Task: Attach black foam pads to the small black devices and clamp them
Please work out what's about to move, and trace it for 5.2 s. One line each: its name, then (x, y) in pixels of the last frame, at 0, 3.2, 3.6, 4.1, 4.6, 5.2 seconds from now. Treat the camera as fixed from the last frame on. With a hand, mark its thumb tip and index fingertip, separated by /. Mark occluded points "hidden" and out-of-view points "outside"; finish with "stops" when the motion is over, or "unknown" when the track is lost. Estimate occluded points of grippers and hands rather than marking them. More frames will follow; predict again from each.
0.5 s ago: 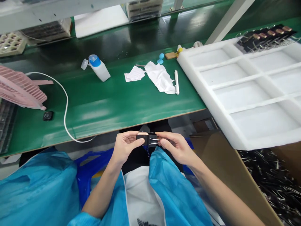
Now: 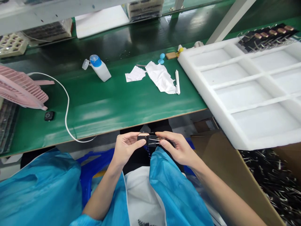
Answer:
black and rose-gold device with foam pad: (143, 139) (108, 106) (115, 103) (121, 106) (123, 108) (123, 108)
black binder clip: (152, 141) (103, 112) (110, 108) (114, 108) stops
left hand: (146, 141)/(145, 134) (109, 106)/(112, 101) (115, 103)/(118, 98) (121, 106)/(121, 101) (123, 108)/(123, 102) (124, 109)/(124, 103)

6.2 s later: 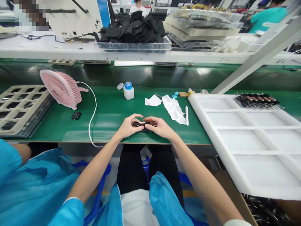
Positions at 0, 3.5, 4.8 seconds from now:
black and rose-gold device with foam pad: (142, 125) (244, 100) (244, 100)
small black square device: (76, 116) (150, 130) (167, 153)
left hand: (146, 127)/(144, 118) (153, 132)/(151, 128) (166, 155)/(163, 146)
right hand: (145, 126)/(144, 122) (170, 136)/(172, 127) (168, 157)/(170, 144)

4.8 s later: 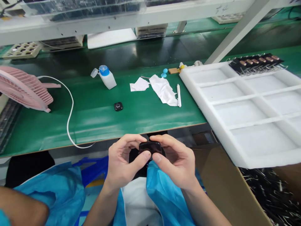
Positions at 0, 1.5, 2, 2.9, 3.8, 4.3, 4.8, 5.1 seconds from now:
small black square device: (150, 148) (144, 145) (146, 142) (145, 142) (143, 140) (138, 138) (123, 127) (110, 132)
left hand: (149, 151)/(145, 141) (144, 144)/(132, 144) (143, 137)/(134, 142) (144, 148)/(138, 143) (142, 143)/(142, 137) (139, 138)/(139, 136) (126, 129)/(122, 124) (114, 136)/(111, 131)
right hand: (151, 153)/(151, 138) (147, 153)/(139, 136) (151, 143)/(136, 136) (146, 149)/(143, 136) (142, 144)/(143, 130) unknown

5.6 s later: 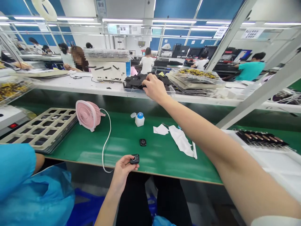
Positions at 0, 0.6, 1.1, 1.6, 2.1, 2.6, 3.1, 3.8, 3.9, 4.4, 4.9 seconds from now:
small black square device: (135, 159) (132, 156) (143, 154) (158, 163) (162, 165) (165, 167) (165, 166) (166, 166) (166, 166) (168, 167) (168, 168)
black foam pad: hidden (147, 82) (143, 152) (158, 162) (162, 164) (165, 166) (165, 164) (166, 164) stops
left hand: (138, 163)/(134, 158) (134, 156)/(131, 152) (144, 152)/(141, 146) (158, 160)/(156, 156) (165, 165)/(161, 159) (166, 165)/(163, 160) (168, 166)/(163, 159) (168, 167)/(164, 159) (169, 167)/(164, 160) (171, 169)/(167, 161) (173, 171)/(169, 159)
right hand: (145, 88)/(142, 86) (148, 78)/(149, 78) (146, 149)/(147, 148) (160, 158)/(160, 159) (164, 169)/(164, 159) (165, 172)/(163, 161) (166, 166)/(165, 161) (168, 167)/(166, 162) (168, 167)/(166, 162) (170, 169)/(167, 163) (170, 171)/(169, 167)

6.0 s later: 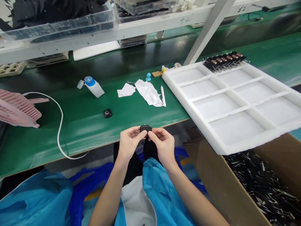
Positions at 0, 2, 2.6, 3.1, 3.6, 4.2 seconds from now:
small black square device: (146, 131) (122, 138) (128, 132) (120, 141) (116, 145) (117, 146)
black foam pad: (146, 129) (122, 137) (128, 131) (119, 140) (115, 144) (116, 145)
black binder clip: hidden hidden hidden (146, 153) (130, 143) (127, 143)
left hand: (149, 131)/(146, 128) (123, 137)/(119, 133) (127, 133)/(125, 130) (118, 139)/(123, 138) (115, 143)/(117, 139) (119, 146)/(117, 140)

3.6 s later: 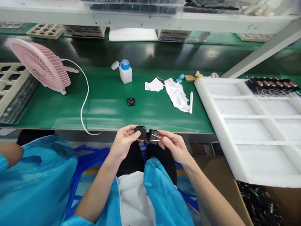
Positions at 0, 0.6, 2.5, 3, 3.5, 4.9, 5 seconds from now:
small black square device: (141, 133) (141, 134) (154, 132) (154, 136) (149, 138) (143, 149) (142, 149)
black foam pad: (140, 132) (141, 134) (155, 131) (153, 135) (148, 137) (142, 148) (141, 148)
black binder clip: (154, 136) (150, 135) (154, 138) (147, 138) (142, 140) (135, 146) (134, 146)
black binder clip: hidden hidden hidden hidden (297, 194) (151, 150) (150, 150)
left hand: (143, 131)/(141, 128) (146, 135)/(140, 129) (161, 129)/(155, 127) (158, 138)/(155, 132) (153, 139)/(152, 134) (145, 150)/(146, 142) (145, 150)/(145, 142)
right hand: (163, 137)/(154, 133) (156, 136)/(150, 132) (241, 182)/(243, 183) unknown

